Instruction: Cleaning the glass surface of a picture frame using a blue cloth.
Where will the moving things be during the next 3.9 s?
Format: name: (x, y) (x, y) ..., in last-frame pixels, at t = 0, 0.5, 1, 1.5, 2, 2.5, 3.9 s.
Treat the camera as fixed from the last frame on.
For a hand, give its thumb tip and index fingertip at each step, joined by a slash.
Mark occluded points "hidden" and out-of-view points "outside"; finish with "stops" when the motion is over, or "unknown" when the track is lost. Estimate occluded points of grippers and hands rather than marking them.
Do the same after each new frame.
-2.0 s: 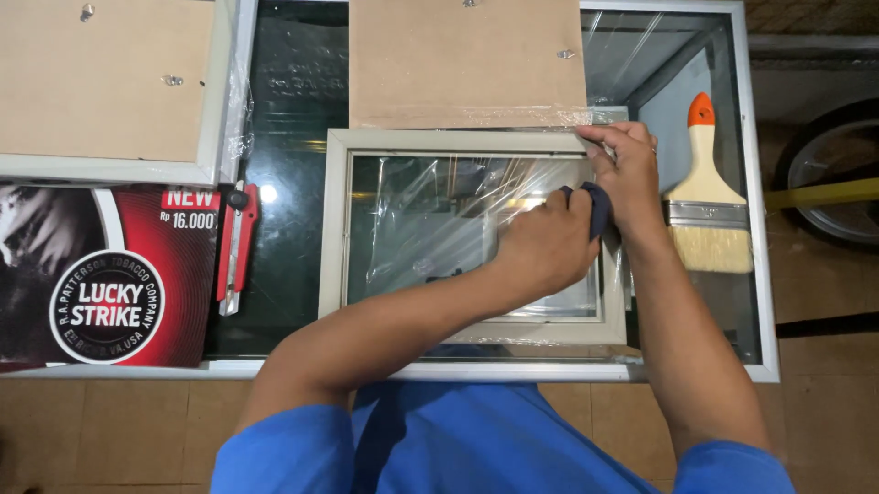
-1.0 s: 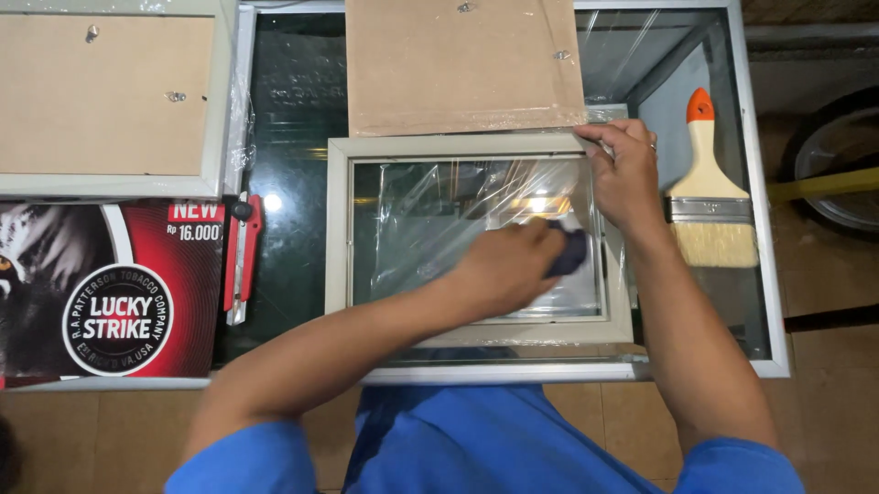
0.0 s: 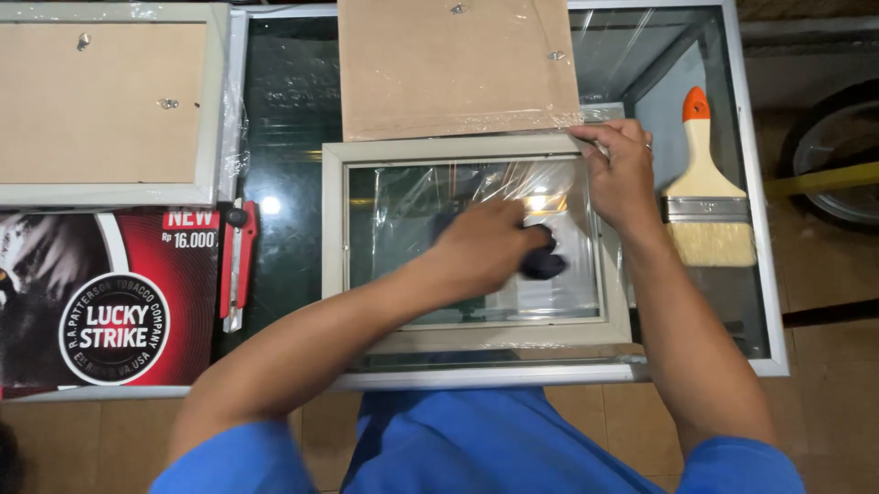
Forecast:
dark blue cloth: (538, 257) (454, 236) (554, 205) (424, 196) (459, 172) (561, 173) (544, 318)
left hand: (518, 253)/(539, 245) (442, 261)/(448, 226) (530, 230)/(527, 210) (423, 227)/(408, 205) (458, 204)/(431, 186) (550, 202)/(529, 180) (518, 318)/(552, 309)
right hand: (585, 152)/(569, 133) (584, 157)/(570, 135) (583, 154)/(568, 133) (588, 152)/(572, 131) (595, 152)/(573, 132) (612, 132)/(577, 127) (591, 166)/(569, 134)

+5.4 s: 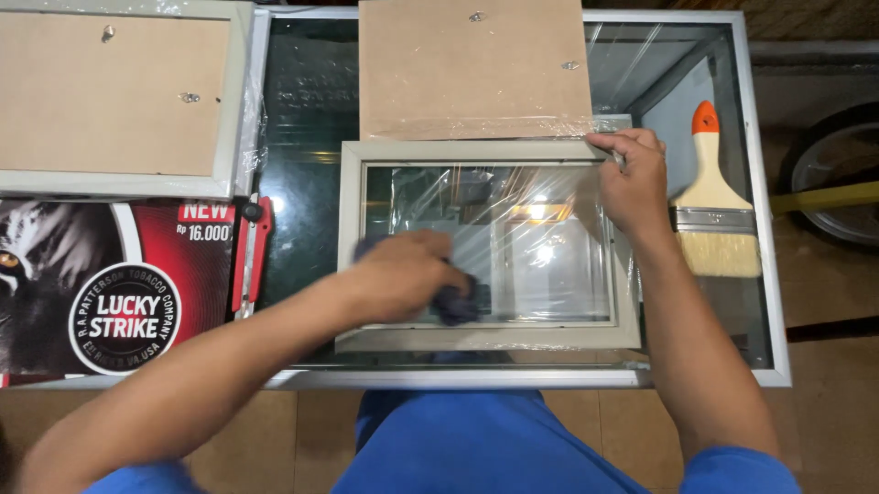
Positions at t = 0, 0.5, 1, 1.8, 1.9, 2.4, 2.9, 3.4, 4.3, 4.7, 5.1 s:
dark blue cloth: (450, 295) (546, 301) (508, 284) (451, 252) (498, 247) (538, 240) (553, 214) (551, 231) (535, 187) (384, 180) (537, 184)
left hand: (434, 284)/(461, 291) (539, 279)/(559, 295) (485, 276)/(515, 277) (429, 257)/(451, 242) (478, 252)/(494, 238) (522, 243)/(538, 226) (529, 211)/(534, 199) (518, 185)/(489, 113) (359, 148)/(357, 151) stops
right hand: (610, 171)/(585, 140) (608, 170)/(584, 139) (610, 171)/(586, 140) (610, 171)/(585, 139) (612, 171)/(588, 139) (611, 170)/(589, 139) (617, 168)/(591, 139) (563, 213)/(589, 182) (545, 237)/(533, 190) (393, 224)/(377, 191) (543, 226)/(531, 192)

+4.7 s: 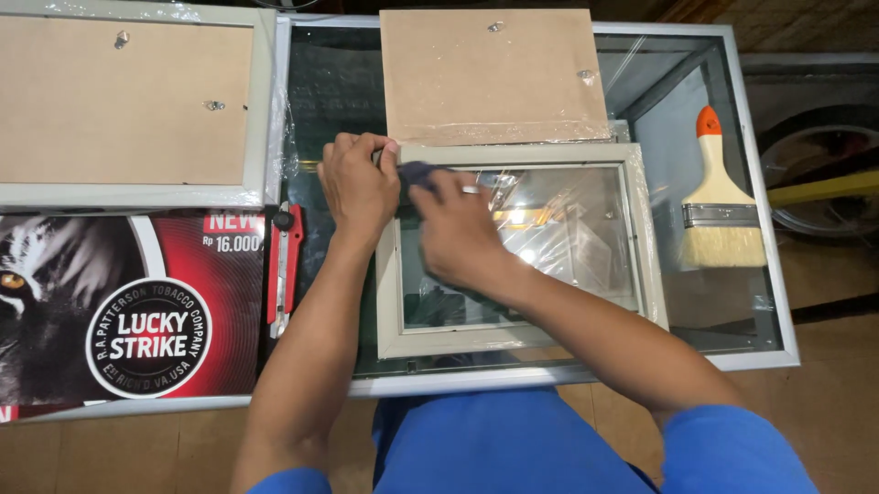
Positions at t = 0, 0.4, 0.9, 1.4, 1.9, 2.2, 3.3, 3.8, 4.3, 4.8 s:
dark blue cloth: (419, 180) (560, 182) (410, 179) (539, 181) (554, 181) (506, 179) (453, 190) (458, 190) (589, 190) (417, 172)
right hand: (428, 223)/(412, 191) (567, 222)/(556, 190) (425, 225)/(407, 195) (538, 220)/(531, 184) (563, 220)/(547, 190) (506, 216)/(495, 186) (472, 220)/(451, 196) (467, 223)/(452, 196) (590, 222)/(585, 194) (432, 203)/(413, 178)

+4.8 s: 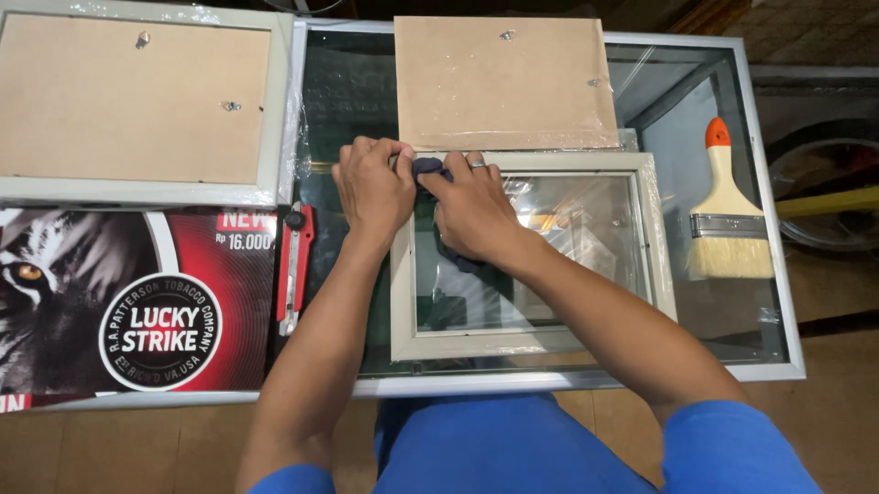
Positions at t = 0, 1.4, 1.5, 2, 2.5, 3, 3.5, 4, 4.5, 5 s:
dark blue cloth: (430, 176) (598, 220) (555, 209) (564, 203) (427, 191) (547, 188) (559, 191) (426, 180) (604, 188) (427, 177)
right hand: (444, 207)/(425, 181) (593, 229)/(598, 216) (552, 227)/(556, 204) (575, 220)/(563, 198) (425, 218)/(422, 196) (540, 207)/(545, 177) (568, 205)/(557, 184) (421, 213)/(423, 201) (593, 209)/(604, 186) (433, 201)/(420, 181)

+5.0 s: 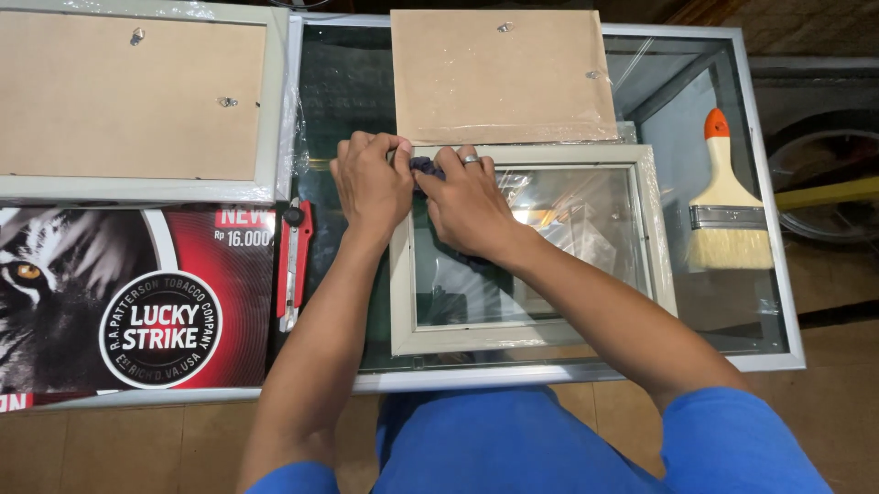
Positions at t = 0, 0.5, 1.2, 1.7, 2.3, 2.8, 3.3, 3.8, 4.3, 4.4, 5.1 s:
dark blue cloth: (426, 172) (493, 282) (567, 282) (486, 267) (431, 258) (516, 226) (597, 195) (428, 191) (572, 190) (503, 189) (574, 188)
right hand: (432, 195)/(418, 175) (529, 293)/(498, 284) (573, 322)/(568, 269) (493, 306)/(485, 243) (433, 300)/(431, 230) (495, 256)/(522, 203) (581, 218)/(604, 179) (431, 232)/(425, 183) (554, 215)/(575, 177) (488, 227)/(498, 181) (561, 221)/(574, 184)

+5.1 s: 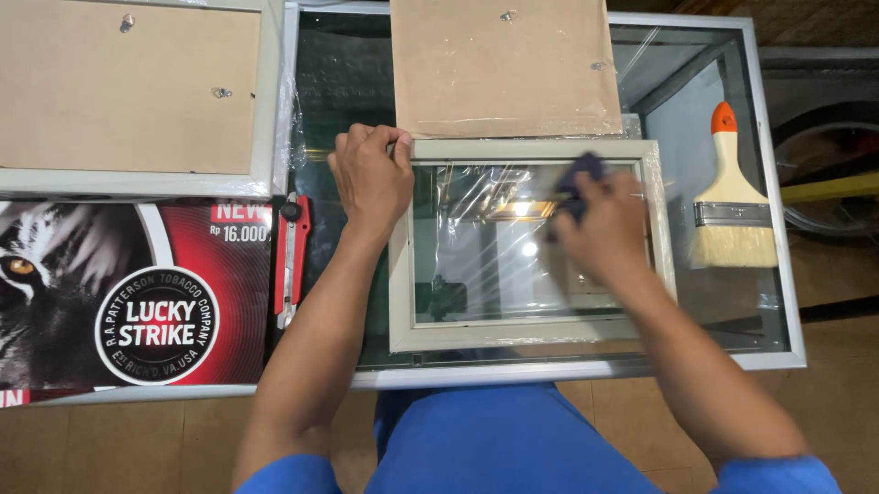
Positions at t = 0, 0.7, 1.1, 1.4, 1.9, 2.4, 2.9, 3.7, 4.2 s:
dark blue cloth: (578, 185) (613, 182) (427, 185) (475, 254) (447, 214) (604, 186) (443, 228) (472, 240) (469, 214)
right hand: (565, 220)/(578, 181) (600, 215)/(618, 175) (430, 219)/(422, 170) (500, 285)/(471, 250) (451, 261)/(444, 201) (599, 215)/(610, 173) (455, 274)/(444, 219) (484, 286)/(472, 238) (473, 253)/(465, 204)

